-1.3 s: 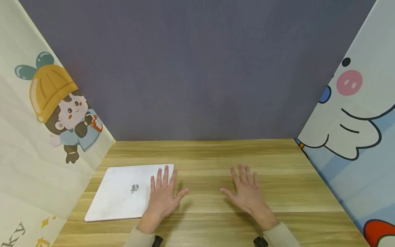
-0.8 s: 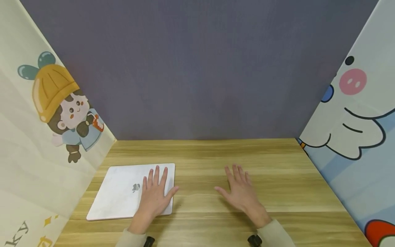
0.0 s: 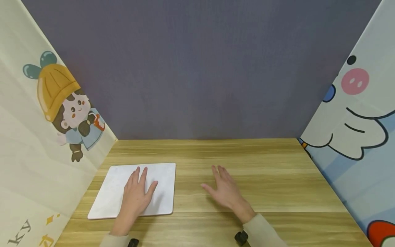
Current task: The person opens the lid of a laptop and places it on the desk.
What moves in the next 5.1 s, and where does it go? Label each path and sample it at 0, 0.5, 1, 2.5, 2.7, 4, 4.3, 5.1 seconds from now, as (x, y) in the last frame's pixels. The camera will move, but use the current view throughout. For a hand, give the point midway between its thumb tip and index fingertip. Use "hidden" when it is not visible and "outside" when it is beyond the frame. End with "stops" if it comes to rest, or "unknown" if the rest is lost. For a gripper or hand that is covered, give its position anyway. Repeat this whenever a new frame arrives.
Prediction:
silver laptop: (135, 190) (135, 190) (135, 190) (135, 190) (135, 190) (136, 190) (138, 190) (146, 190)
left hand: (151, 177) (139, 178) (127, 179) (105, 185) (105, 185) (108, 190) (109, 190) (118, 189)
right hand: (210, 175) (201, 175) (194, 174) (171, 181) (168, 182) (166, 191) (168, 191) (175, 190)

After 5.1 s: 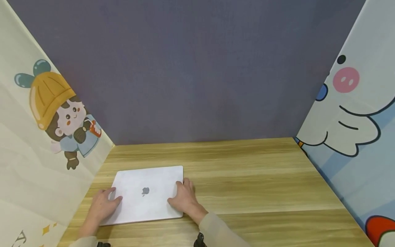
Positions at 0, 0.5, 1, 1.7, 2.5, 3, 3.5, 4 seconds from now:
silver laptop: (144, 194) (150, 193) (158, 192) (166, 191) (178, 191) (183, 190) (189, 189) (195, 189)
left hand: (116, 194) (123, 193) (131, 192) (138, 192) (149, 192) (155, 191) (161, 190) (167, 189)
right hand: (174, 193) (181, 192) (188, 190) (196, 189) (208, 188) (213, 187) (219, 187) (225, 186)

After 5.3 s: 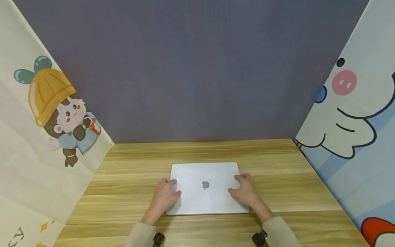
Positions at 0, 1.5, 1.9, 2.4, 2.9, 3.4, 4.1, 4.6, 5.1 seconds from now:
left hand: (179, 189) (182, 196) (182, 198) unknown
right hand: (236, 185) (235, 202) (236, 206) (237, 205) (238, 206) (238, 206) (239, 203) (239, 201) (240, 197)

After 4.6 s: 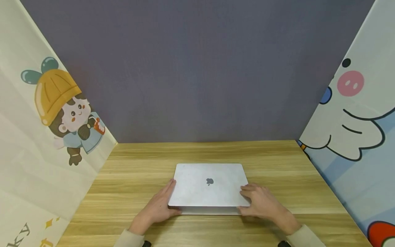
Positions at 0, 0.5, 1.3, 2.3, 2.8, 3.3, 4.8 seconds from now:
right hand: (241, 203) (243, 198) (243, 193) (243, 185) (244, 183) (241, 179) (236, 161)

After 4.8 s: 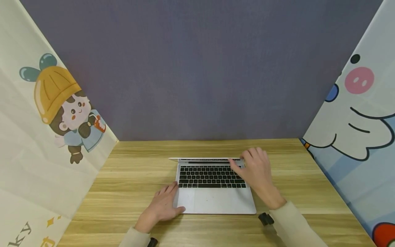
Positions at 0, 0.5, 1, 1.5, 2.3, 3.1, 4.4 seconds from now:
silver laptop: (213, 184) (213, 181) (212, 179) (212, 177) (212, 173) (212, 171) (213, 169)
right hand: (239, 160) (238, 154) (237, 149) (236, 143) (234, 134) (232, 128) (231, 123)

